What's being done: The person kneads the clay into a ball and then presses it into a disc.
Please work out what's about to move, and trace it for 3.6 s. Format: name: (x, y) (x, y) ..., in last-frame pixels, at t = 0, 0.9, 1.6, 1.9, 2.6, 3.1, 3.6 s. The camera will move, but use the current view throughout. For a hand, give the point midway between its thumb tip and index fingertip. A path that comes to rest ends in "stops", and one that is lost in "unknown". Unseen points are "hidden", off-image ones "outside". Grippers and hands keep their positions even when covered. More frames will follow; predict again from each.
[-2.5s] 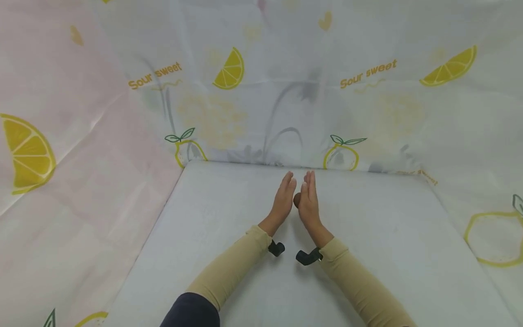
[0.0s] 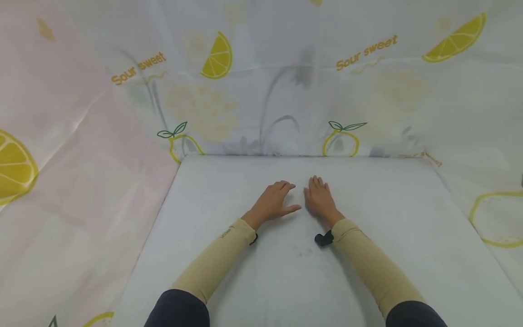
left hand: (293, 197) (291, 198) (282, 197) (276, 197) (261, 197) (257, 196) (253, 196)

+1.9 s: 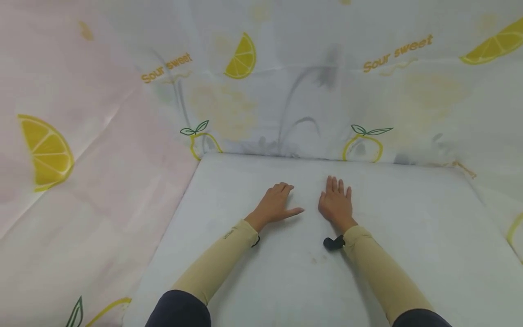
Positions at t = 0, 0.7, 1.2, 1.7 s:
left hand: (294, 199) (278, 198) (274, 197) (270, 197)

